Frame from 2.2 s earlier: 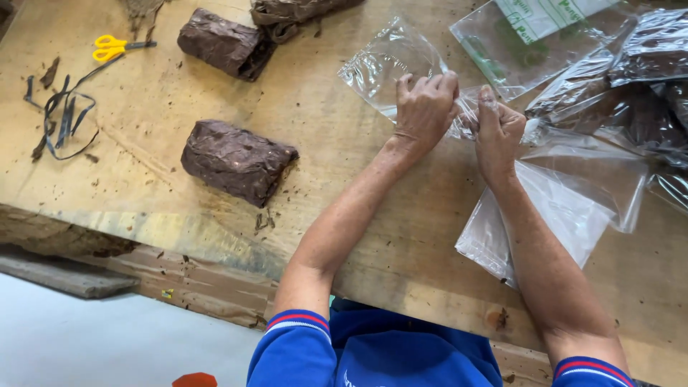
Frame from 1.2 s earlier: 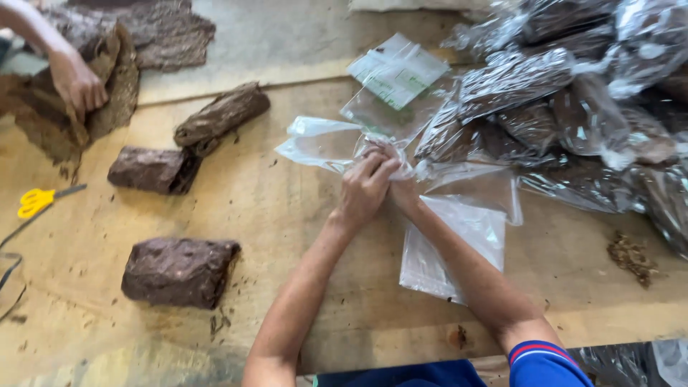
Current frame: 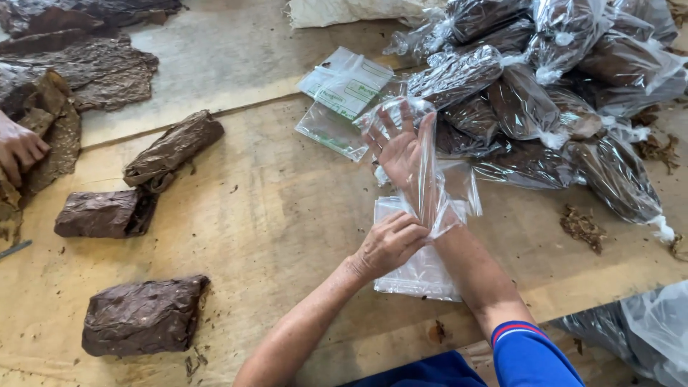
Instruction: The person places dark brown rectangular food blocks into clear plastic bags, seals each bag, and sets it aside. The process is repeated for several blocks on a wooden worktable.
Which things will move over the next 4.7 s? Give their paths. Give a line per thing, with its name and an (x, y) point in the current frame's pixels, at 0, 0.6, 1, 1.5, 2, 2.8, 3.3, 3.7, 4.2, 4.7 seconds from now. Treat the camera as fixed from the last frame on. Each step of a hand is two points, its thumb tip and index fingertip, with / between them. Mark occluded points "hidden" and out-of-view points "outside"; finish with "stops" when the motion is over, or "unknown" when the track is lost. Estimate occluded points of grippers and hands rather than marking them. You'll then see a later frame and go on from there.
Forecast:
clear plastic bag: (414, 161) (357, 189) (281, 149) (293, 166) (286, 171) (288, 171) (289, 171) (289, 171) (284, 172) (288, 177)
dark brown rectangular block: (144, 317) (144, 317) (144, 317) (144, 317) (141, 324) (143, 315) (234, 262) (268, 277) (291, 308) (305, 264)
left hand: (429, 238)/(428, 234) (298, 163)/(309, 158) (219, 171)/(232, 169) (216, 167)/(191, 167) (126, 322)/(145, 272) (146, 325)/(141, 297) (243, 260)/(225, 245) (264, 288)/(250, 247) (286, 302)/(282, 280) (296, 258)/(299, 251)
right hand: (426, 129)/(414, 113) (356, 148)/(326, 135) (379, 126)/(353, 116) (354, 172)/(347, 144) (336, 176)/(334, 158) (327, 176)/(330, 173) (273, 252)/(266, 216) (281, 251)/(270, 229) (323, 194)/(315, 199) (329, 216)/(307, 217)

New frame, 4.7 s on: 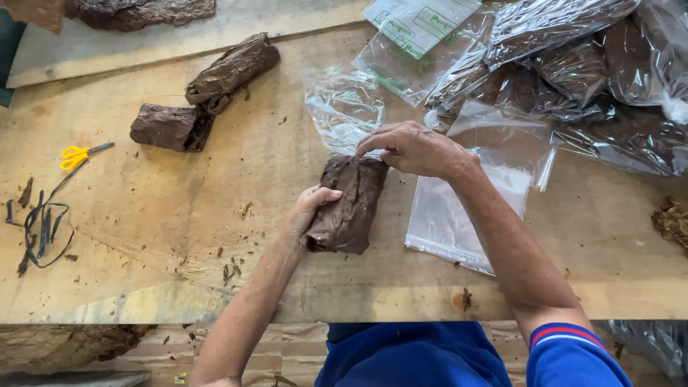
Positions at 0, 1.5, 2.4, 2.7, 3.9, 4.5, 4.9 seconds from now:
clear plastic bag: (344, 110) (346, 125) (348, 112) (315, 108) (317, 162) (282, 196) (281, 191)
dark brown rectangular block: (347, 204) (340, 146) (342, 129) (316, 111) (331, 146) (292, 171) (288, 175)
left hand: (339, 197)/(343, 191) (317, 177)/(311, 170) (313, 180)/(308, 179) (314, 177)/(306, 170) (324, 171)/(306, 165) (247, 327)/(235, 273) (291, 267)/(288, 242)
right hand: (381, 159)/(357, 156) (335, 200)/(301, 198) (329, 215)/(293, 209) (323, 217)/(297, 220) (298, 232)/(278, 237) (285, 205)/(276, 171) (315, 238)/(286, 180)

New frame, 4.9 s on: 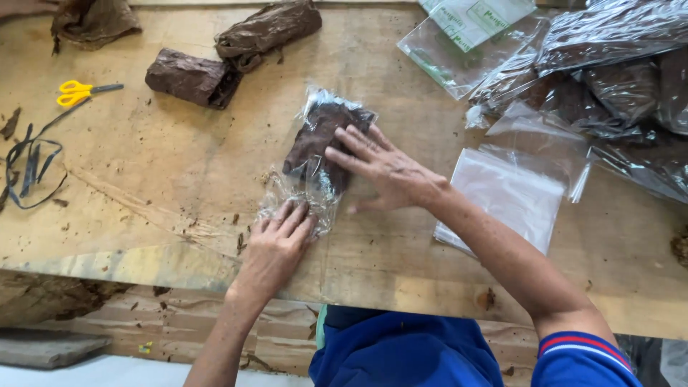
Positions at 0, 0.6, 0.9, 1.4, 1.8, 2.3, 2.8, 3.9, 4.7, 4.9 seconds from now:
clear plastic bag: (319, 161) (327, 203) (341, 198) (344, 198) (382, 151) (433, 166) (425, 221) (465, 152) (428, 327) (444, 309)
dark brown rectangular block: (328, 145) (329, 179) (337, 180) (341, 182) (380, 148) (430, 196) (410, 235) (472, 159) (428, 331) (440, 313)
left hand: (313, 242)/(314, 216) (353, 200)/(361, 159) (366, 165)/(375, 135) (364, 160)/(368, 125) (394, 190)/(414, 100) (416, 164)/(447, 94) (505, 174)/(517, 139) (403, 145)/(382, 160) (515, 276)/(505, 272) (496, 271)/(492, 266)
right hand: (345, 215)/(325, 150) (336, 232)/(306, 219) (359, 238)/(325, 224) (361, 230)/(329, 222) (381, 152)/(377, 145) (426, 132)/(417, 166) (394, 213)/(386, 188) (438, 135)/(432, 120) (549, 332)/(512, 351) (515, 298)/(485, 304)

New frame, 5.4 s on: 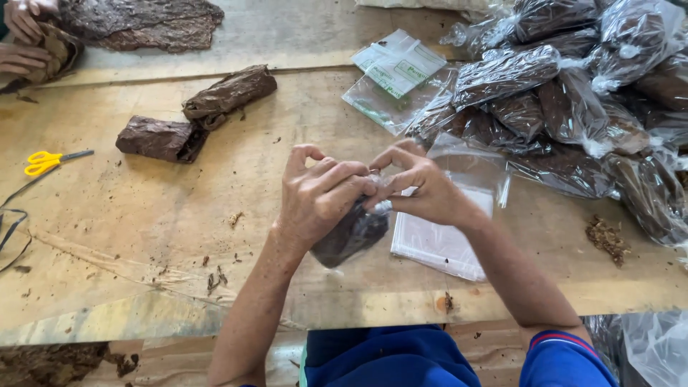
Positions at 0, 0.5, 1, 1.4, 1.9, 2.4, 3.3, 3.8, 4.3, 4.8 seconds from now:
clear plastic bag: (353, 228) (341, 216) (338, 161) (332, 159) (334, 169) (333, 165) (331, 172) (334, 191) hidden hidden
dark brown rectangular block: (350, 231) (341, 221) (334, 166) (327, 164) (332, 171) (330, 168) (333, 176) (336, 193) hidden hidden
left hand: (373, 178)/(369, 192) (348, 154)/(351, 167) (355, 161)/(347, 142) (344, 152)/(343, 148) (339, 153)/(340, 151) (341, 156)/(339, 152) (316, 168)/(299, 130) (314, 167)/(307, 154) (301, 163)/(301, 158) (344, 181)/(344, 176)
right hand: (376, 209)/(369, 204) (360, 164)/(356, 152) (354, 141)/(347, 131) (347, 146)/(347, 139) (351, 152)/(346, 158) (345, 152)/(341, 153) (327, 175)/(332, 159) (336, 192)/(339, 162) (603, 60)/(644, 62) (463, 239)/(459, 202)

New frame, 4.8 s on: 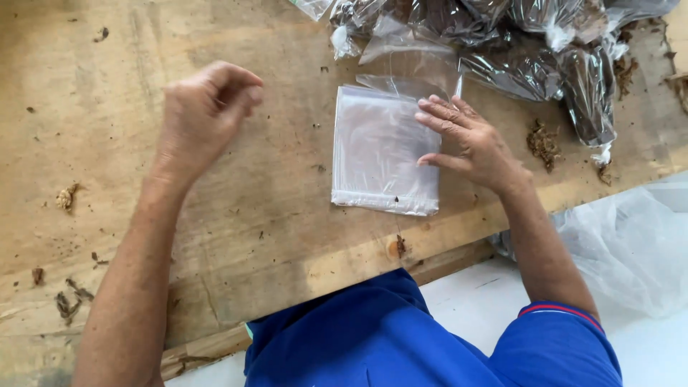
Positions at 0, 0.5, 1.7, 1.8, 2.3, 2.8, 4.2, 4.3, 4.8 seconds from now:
clear plastic bag: (414, 62) (413, 64) (368, 28) (359, 32) (257, 46) (58, 126) (136, 114) stops
left hand: (258, 94)/(257, 86) (282, 115)/(279, 112) (236, 84)/(238, 80) (230, 74)/(226, 68) (323, 147)/(318, 157) (219, 83)/(214, 93) (170, 67)/(161, 49) (191, 84)/(192, 68) (176, 70)/(156, 72)
right hand: (424, 159)/(421, 113) (429, 76)/(428, 73) outside outside/(436, 5) outside (220, 33)/(237, 70) (230, 126)/(220, 124) (229, 135)/(221, 138) (254, 90)/(250, 81)

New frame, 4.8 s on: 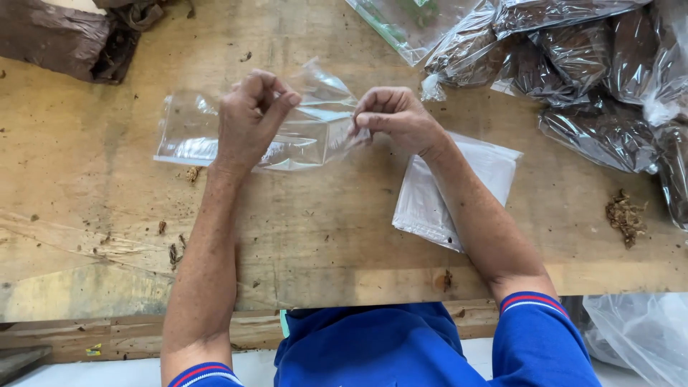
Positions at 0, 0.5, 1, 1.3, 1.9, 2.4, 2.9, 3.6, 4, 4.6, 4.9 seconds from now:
clear plastic bag: (258, 127) (259, 152) (272, 147) (262, 154) (275, 152) (268, 151) (267, 160) (268, 152) (267, 152) (264, 151) (265, 159)
left hand: (300, 97)/(285, 96) (309, 99)/(302, 98) (314, 90)/(307, 100) (318, 90)/(316, 90) (305, 89)/(297, 113) (303, 88)/(298, 112) (302, 85)/(304, 89) (296, 87)/(299, 96) (305, 90)/(303, 97) (305, 91)/(306, 100) (319, 102)/(316, 105)
right hand: (357, 121)/(354, 113) (355, 98)/(352, 98) (365, 76)/(367, 102) (357, 93)/(358, 101) (356, 92)/(356, 111) (355, 96)/(359, 113) (341, 120)/(348, 114) (340, 121)/(346, 117) (340, 116)/(350, 124) (366, 91)/(354, 79) (349, 110)/(352, 110)

